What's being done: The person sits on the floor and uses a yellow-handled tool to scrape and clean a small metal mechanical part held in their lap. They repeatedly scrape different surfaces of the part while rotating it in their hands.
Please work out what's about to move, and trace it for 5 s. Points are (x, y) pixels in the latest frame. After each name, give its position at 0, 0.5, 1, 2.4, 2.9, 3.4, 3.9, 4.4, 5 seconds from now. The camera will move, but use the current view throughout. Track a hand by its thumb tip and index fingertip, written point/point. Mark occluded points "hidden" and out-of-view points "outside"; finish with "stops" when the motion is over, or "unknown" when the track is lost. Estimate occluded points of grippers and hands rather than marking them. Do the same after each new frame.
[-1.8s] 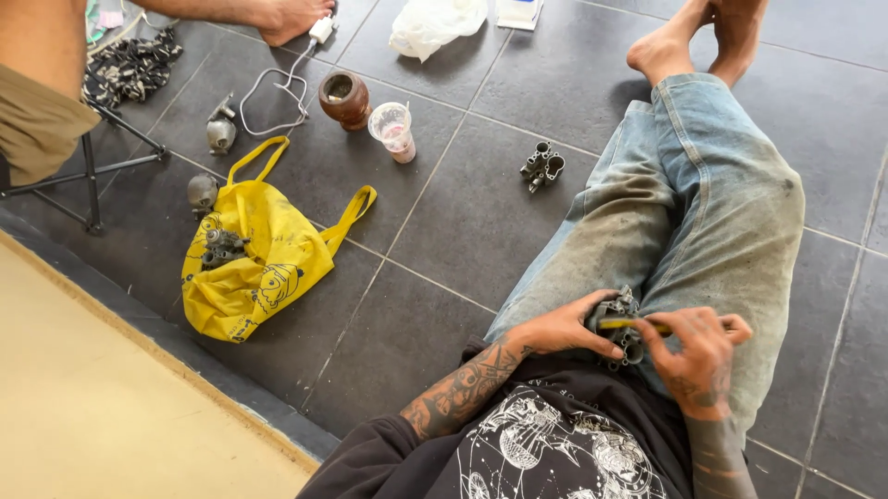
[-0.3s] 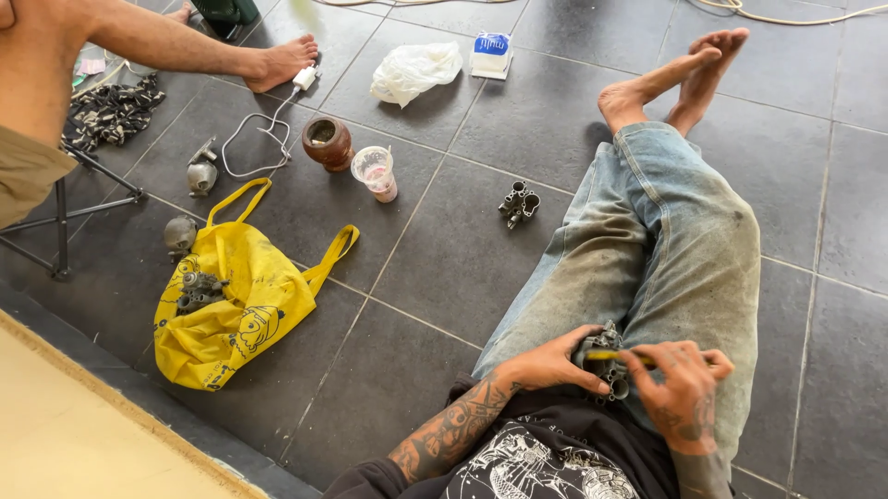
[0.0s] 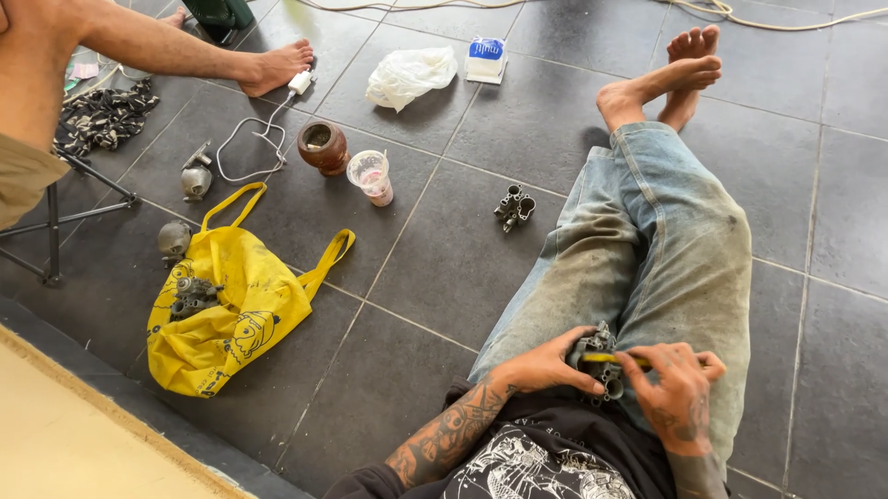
gray metal carburetor body: (598, 365) (597, 364) (595, 364) (594, 346) (594, 343) (595, 344) (606, 359) (612, 365) (612, 363)
yellow-handled brush: (641, 360) (649, 363) (673, 355) (662, 340) (655, 339) (653, 336) (673, 350) (688, 356) (668, 356)
left hand: (601, 390)/(601, 329) (600, 389)/(598, 328) (596, 387)/(598, 327) (596, 371)/(596, 316) (601, 369)/(595, 311) (601, 371)/(598, 311) (615, 388)/(608, 323) (623, 396)/(619, 330) (614, 389)/(616, 331)
right hand: (617, 354)/(625, 356) (614, 360)/(625, 358) (636, 343)/(650, 347) (633, 326)/(643, 335) (625, 329)/(635, 335) (623, 333)/(635, 332) (637, 333)/(653, 343) (653, 334)/(665, 344) (640, 335)/(649, 344)

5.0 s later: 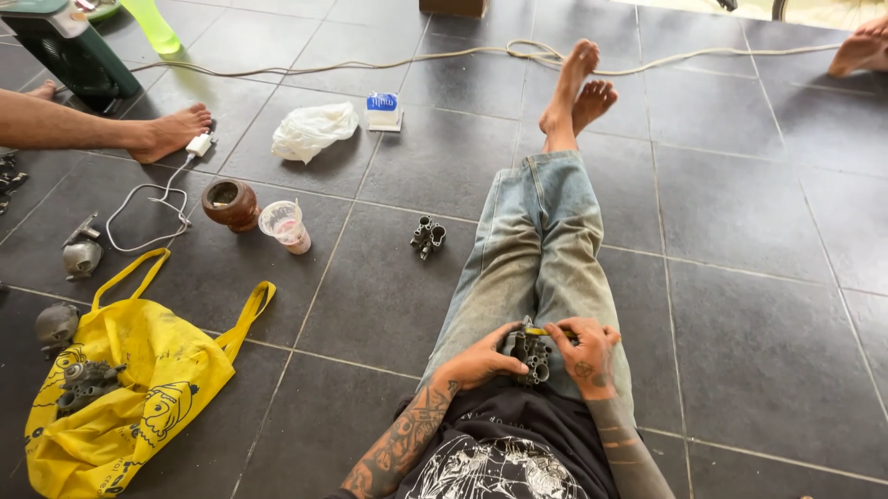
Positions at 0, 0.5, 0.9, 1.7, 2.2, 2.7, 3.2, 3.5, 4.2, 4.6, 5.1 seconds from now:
gray metal carburetor body: (527, 352) (526, 354) (523, 355) (528, 356) (528, 355) (525, 355) (501, 335) (468, 327) (455, 318) (450, 311) (433, 362)
yellow-handled brush: (570, 335) (580, 332) (564, 340) (573, 334) (575, 335) (577, 334) (581, 332) (583, 331) (588, 330) (597, 331) (595, 328)
left hand: (531, 372)/(527, 325) (524, 371)/(526, 325) (525, 369)/(526, 324) (525, 370)/(526, 327) (521, 367)/(527, 325) (520, 366)/(527, 327) (484, 318)/(504, 309) (451, 303)/(496, 307) (452, 311)/(480, 308) (429, 302)/(444, 306) (406, 347)/(452, 326)
right hand: (545, 323)/(555, 330) (550, 328)/(565, 329) (531, 340)/(545, 341) (539, 328)/(553, 331) (548, 335)/(557, 335) (548, 329)/(558, 332) (551, 322)/(562, 332) (551, 320)/(563, 332) (556, 318)/(569, 331) (569, 318)/(577, 329) (572, 315)/(578, 327)

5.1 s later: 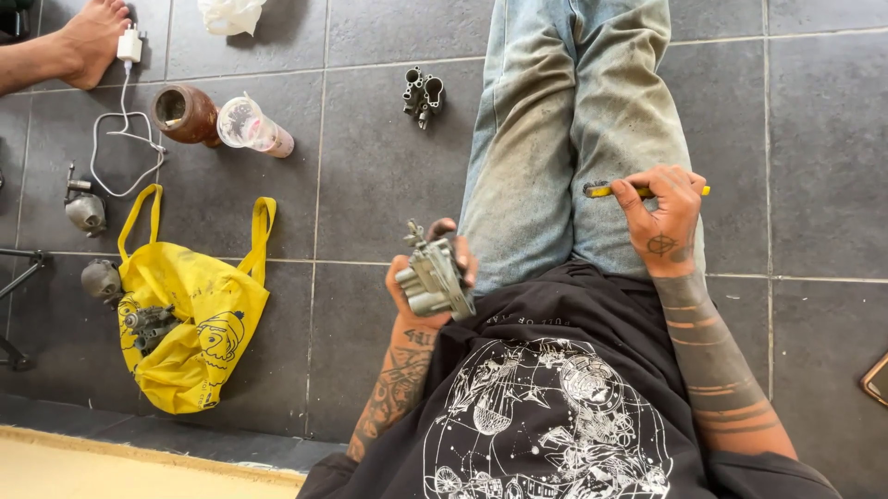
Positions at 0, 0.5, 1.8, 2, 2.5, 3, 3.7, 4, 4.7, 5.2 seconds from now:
gray metal carburetor body: (434, 276) (493, 297) (513, 264) (521, 282) (522, 266) (512, 251) (499, 253) stops
yellow-handled brush: (645, 190) (647, 190) (643, 193) (641, 195) (604, 226) (611, 227) (584, 225) (585, 221) (561, 245) (583, 223)
left hand: (397, 266)/(451, 226) (456, 267)/(509, 262) (500, 247)/(510, 224) (508, 263)/(529, 241) (509, 237)/(539, 235) (484, 213)/(537, 226) (482, 215)/(524, 230) (486, 218)/(527, 234) (484, 219)/(517, 236) (482, 215)/(521, 230)
right hand: (610, 178)/(620, 191) (611, 178)/(619, 193) (609, 181)/(618, 196) (607, 184)/(616, 199) (564, 223)/(578, 226) (568, 226)/(586, 229) (538, 226)/(558, 230) (533, 236)/(551, 234) (516, 255)/(535, 242) (537, 228)/(556, 215)

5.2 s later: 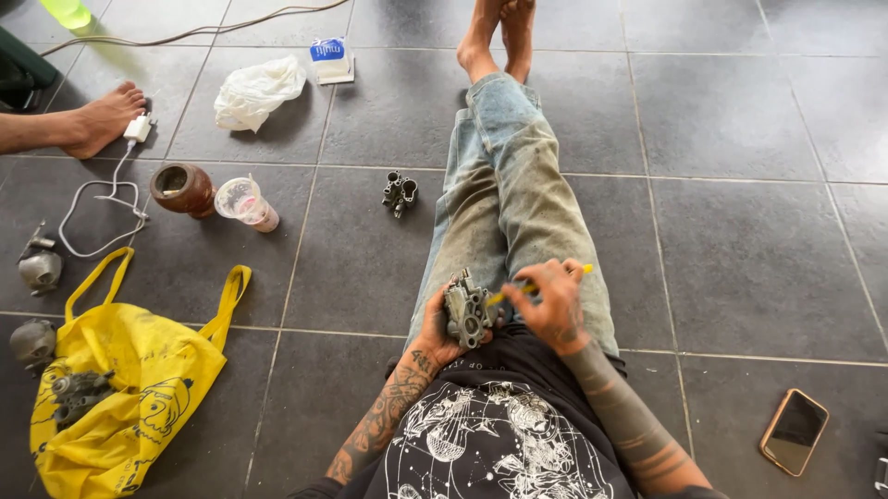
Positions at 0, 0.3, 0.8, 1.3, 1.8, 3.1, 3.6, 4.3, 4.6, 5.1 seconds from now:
gray metal carburetor body: (468, 310) (470, 313) (487, 267) (495, 265) (505, 265) stops
yellow-handled brush: (536, 286) (536, 285) (537, 282) (542, 254) (554, 256) (554, 268) (565, 258) (559, 261) (559, 263) (571, 257)
left hand: (456, 278)/(487, 293) (456, 279)/(482, 299) (469, 241)/(504, 250) (475, 232)/(508, 247) (497, 232)/(521, 251) (509, 237)/(531, 253) (500, 234)/(523, 252) stops
right hand: (500, 288)/(515, 279) (496, 292)/(513, 286) (496, 285)/(517, 286) (511, 250)/(525, 257) (521, 252)/(538, 255) (513, 275)/(540, 267) (522, 257)/(551, 259) (517, 265)/(546, 263) (516, 269)/(546, 267) (532, 251)/(558, 257)

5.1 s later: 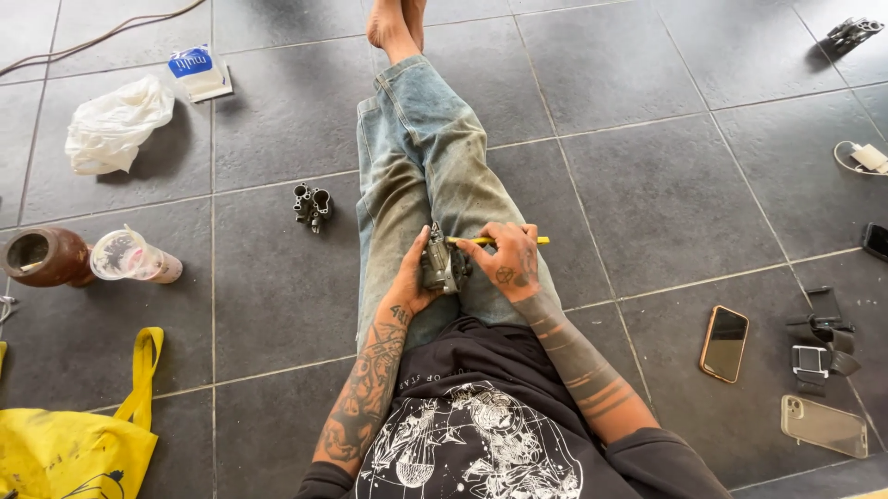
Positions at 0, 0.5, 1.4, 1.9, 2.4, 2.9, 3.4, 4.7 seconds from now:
yellow-handled brush: (495, 241) (491, 246) (493, 242) (484, 262) (463, 271) (463, 273) (477, 294) (466, 265)
right hand: (456, 243)/(484, 244) (447, 256)/(476, 250) (452, 247)/(481, 244) (480, 266)/(481, 264) (476, 275)/(463, 256) (466, 279)/(458, 264) (476, 326)/(472, 276) (480, 291)/(467, 263)

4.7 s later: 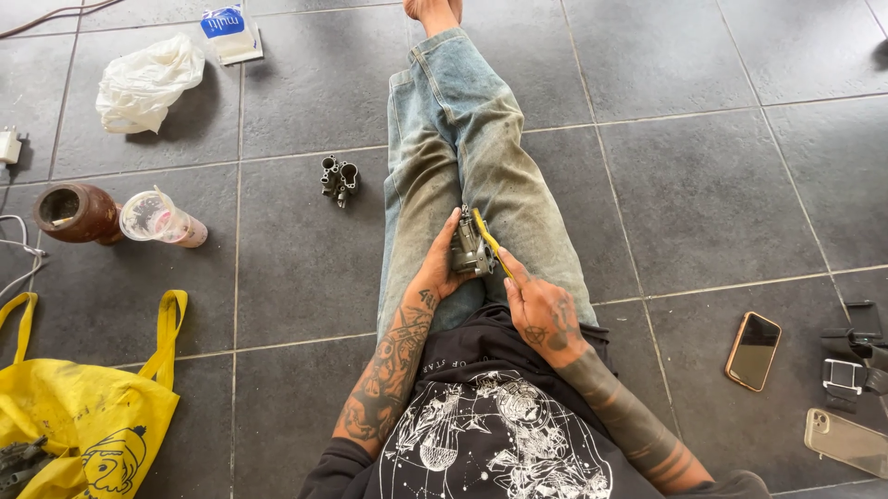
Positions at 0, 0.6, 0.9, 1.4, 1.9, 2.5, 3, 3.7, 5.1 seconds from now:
yellow-handled brush: (498, 252) (489, 248) (502, 275) (510, 269) (505, 245) (497, 243) (491, 250) (492, 252) (498, 232)
right hand: (511, 280)/(499, 250) (506, 278)/(492, 247) (515, 301)/(501, 272) (523, 296)/(512, 264) (518, 273)/(507, 240) (506, 268)/(498, 235) (505, 275)/(492, 245) (505, 277)/(491, 247) (510, 259)/(498, 228)

